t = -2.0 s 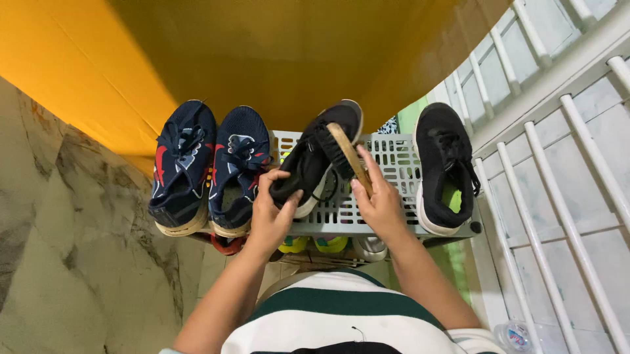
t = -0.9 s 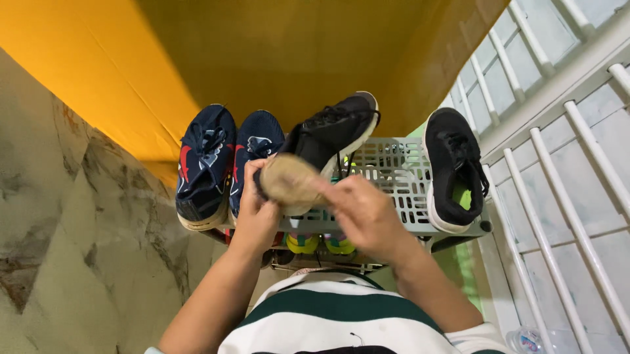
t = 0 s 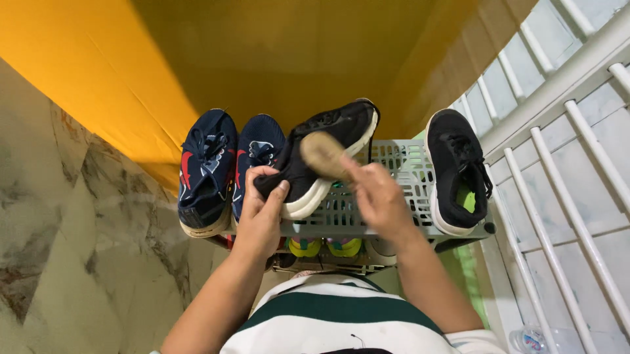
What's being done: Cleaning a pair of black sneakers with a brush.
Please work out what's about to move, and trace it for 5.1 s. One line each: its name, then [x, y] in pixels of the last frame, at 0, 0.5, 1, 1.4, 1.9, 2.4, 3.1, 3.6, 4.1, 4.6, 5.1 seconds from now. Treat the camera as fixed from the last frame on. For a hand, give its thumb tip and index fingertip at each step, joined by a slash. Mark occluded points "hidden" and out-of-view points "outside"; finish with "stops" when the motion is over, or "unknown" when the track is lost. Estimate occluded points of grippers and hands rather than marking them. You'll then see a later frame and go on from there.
black sneaker with white sole: [317, 152] [317, 158] [324, 161] [329, 152] [331, 128] [329, 139] [341, 147] [340, 144] [338, 139] stops
wooden shoe brush: [331, 160] [325, 163] [374, 114] [328, 143] [302, 169] [372, 119] [351, 116] [348, 121] [343, 126] [327, 138] [356, 115]
left hand: [284, 185]/[275, 172] [292, 192]/[281, 178] [295, 198]/[286, 186] [299, 183]/[290, 171] [305, 170]/[297, 150] [309, 164]/[299, 151] [311, 179]/[339, 148] [299, 161]/[329, 134] [321, 179]/[321, 137] [315, 174]/[295, 126] [316, 177]/[302, 122]
right hand: [359, 189]/[343, 159] [359, 193]/[340, 167] [390, 142]/[385, 111] [356, 169]/[341, 141] [334, 190]/[315, 165] [386, 148]/[386, 117] [368, 145]/[369, 114] [364, 148]/[363, 119] [359, 153]/[356, 123] [347, 164]/[339, 137] [368, 145]/[366, 114]

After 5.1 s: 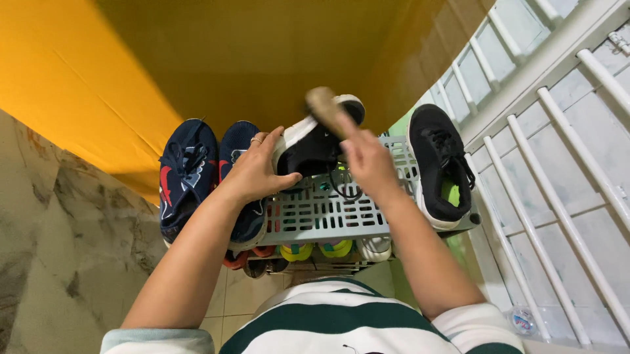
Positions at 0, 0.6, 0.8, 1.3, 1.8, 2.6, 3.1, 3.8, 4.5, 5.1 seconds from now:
wooden shoe brush: [331, 115] [358, 108] [296, 139] [362, 116] [327, 117] [311, 135] [368, 121] [375, 122] [372, 118] [346, 139]
left hand: [297, 180]/[279, 125] [294, 169]/[275, 122] [292, 168]/[282, 131] [288, 159]/[275, 121] [286, 163]/[276, 123] [280, 162]/[277, 126] [280, 158]/[275, 126] [285, 163]/[271, 116] [289, 165]/[275, 108] [285, 159]/[277, 120]
right hand: [346, 144]/[340, 113] [367, 131]/[369, 103] [321, 163]/[308, 136] [368, 137]/[369, 109] [341, 141]/[334, 114] [331, 169]/[325, 138] [376, 151]/[380, 120] [380, 152]/[384, 121] [381, 148]/[383, 118] [357, 169]/[352, 141]

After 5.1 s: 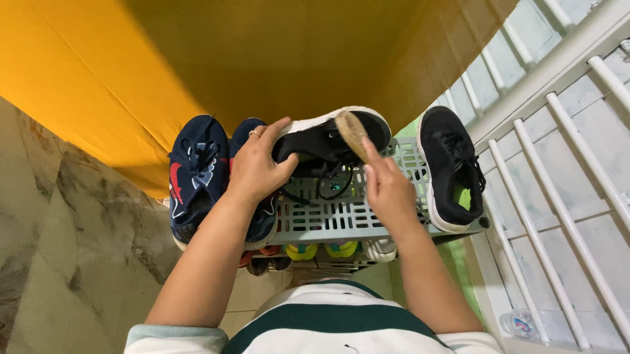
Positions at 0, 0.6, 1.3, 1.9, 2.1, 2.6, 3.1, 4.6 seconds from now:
wooden shoe brush: [354, 138] [368, 131] [299, 160] [369, 132] [328, 138] [382, 140] [355, 137] [305, 162]
left hand: [293, 157]/[286, 118] [299, 177]/[299, 122] [303, 164]/[292, 130] [299, 162]/[295, 128] [303, 168]/[300, 134] [301, 172]/[307, 138] [298, 174]/[306, 141] [293, 157]/[287, 118]
right hand: [365, 168]/[361, 140] [375, 160]/[378, 131] [326, 187]/[310, 162] [384, 163]/[388, 131] [353, 177]/[349, 142] [391, 169]/[391, 141] [370, 168]/[367, 138] [335, 197]/[327, 164]

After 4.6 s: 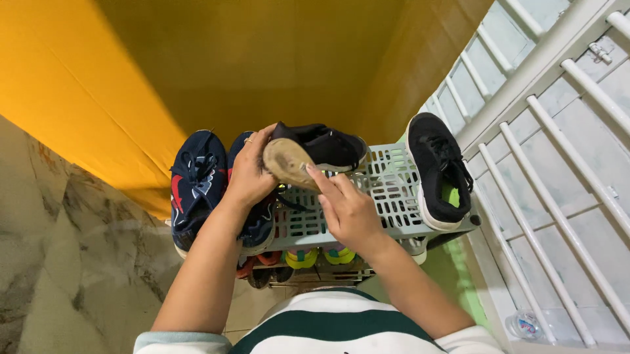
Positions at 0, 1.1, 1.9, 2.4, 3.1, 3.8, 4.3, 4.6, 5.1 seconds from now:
black sneaker with white sole: [315, 148] [303, 140] [314, 150] [316, 150] [317, 151] [299, 139] [302, 170] [304, 176] [309, 158]
wooden shoe brush: [293, 165] [346, 151] [345, 130] [339, 135] [343, 134] [360, 124] [313, 145] [328, 142] [317, 140]
left hand: [284, 162]/[276, 125] [273, 142]/[259, 126] [268, 176]/[280, 144] [299, 163]/[281, 141] [307, 162]/[305, 130] [294, 157]/[283, 113] [309, 182]/[289, 150] [309, 172]/[292, 150] [297, 150]/[292, 135]
right hand: [324, 198]/[314, 166] [360, 178]/[354, 151] [359, 154]/[364, 125] [352, 161]/[351, 135] [356, 160]/[357, 134] [368, 161]/[379, 128] [331, 173]/[327, 144] [342, 171]/[342, 143] [339, 173]/[337, 142]

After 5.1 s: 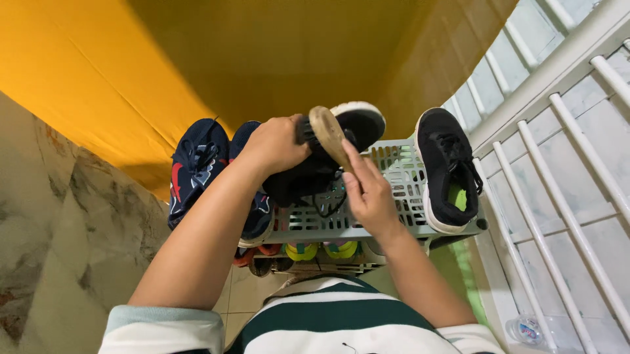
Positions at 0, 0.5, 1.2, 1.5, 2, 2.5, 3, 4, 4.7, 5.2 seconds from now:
black sneaker with white sole: [319, 155] [291, 133] [301, 155] [319, 143] [308, 143] [303, 144] [290, 138] [310, 168] [316, 152] [309, 160]
wooden shoe brush: [329, 138] [375, 120] [379, 113] [317, 131] [369, 115] [346, 123] [329, 147] [336, 129] [342, 106] [329, 117]
left hand: [307, 146]/[303, 130] [276, 125]/[262, 115] [297, 140]/[281, 128] [293, 135]/[292, 121] [285, 136]/[288, 125] [276, 138]/[284, 114] [264, 127]/[280, 113] [293, 157]/[291, 129] [294, 142]/[287, 125] [286, 146]/[295, 117]
right hand: [350, 173]/[349, 140] [380, 156]/[386, 125] [385, 147]/[393, 116] [350, 167]/[346, 132] [380, 152]/[381, 122] [359, 158]/[359, 128] [358, 182]/[357, 145] [355, 161]/[348, 131] [357, 140]/[360, 110] [348, 150]/[347, 119]

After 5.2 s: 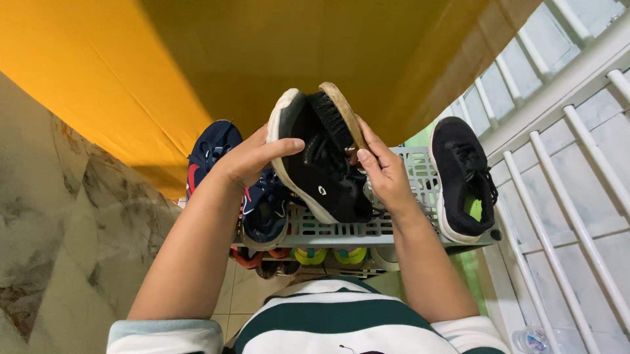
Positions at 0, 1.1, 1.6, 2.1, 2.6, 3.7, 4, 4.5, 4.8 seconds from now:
black sneaker with white sole: [319, 159] [330, 152] [330, 155] [321, 154] [315, 149] [334, 166] [341, 163] [346, 174] [348, 174]
wooden shoe brush: [341, 117] [337, 138] [304, 170] [371, 135] [319, 166] [364, 148] [402, 140] [364, 154] [394, 150]
left hand: [298, 145]/[306, 117] [310, 182]/[278, 113] [300, 195]/[277, 130] [297, 187]/[271, 130] [287, 173]/[266, 143] [306, 203]/[291, 134] [298, 203]/[304, 148] [291, 212]/[321, 168] [291, 214]/[320, 168]
right hand: [358, 151]/[358, 120] [356, 169]/[354, 139] [333, 201]/[325, 170] [382, 170]/[380, 140] [341, 199]/[333, 167] [380, 181]/[375, 151] [415, 177]/[414, 145] [384, 191]/[381, 159] [405, 183]/[401, 151]

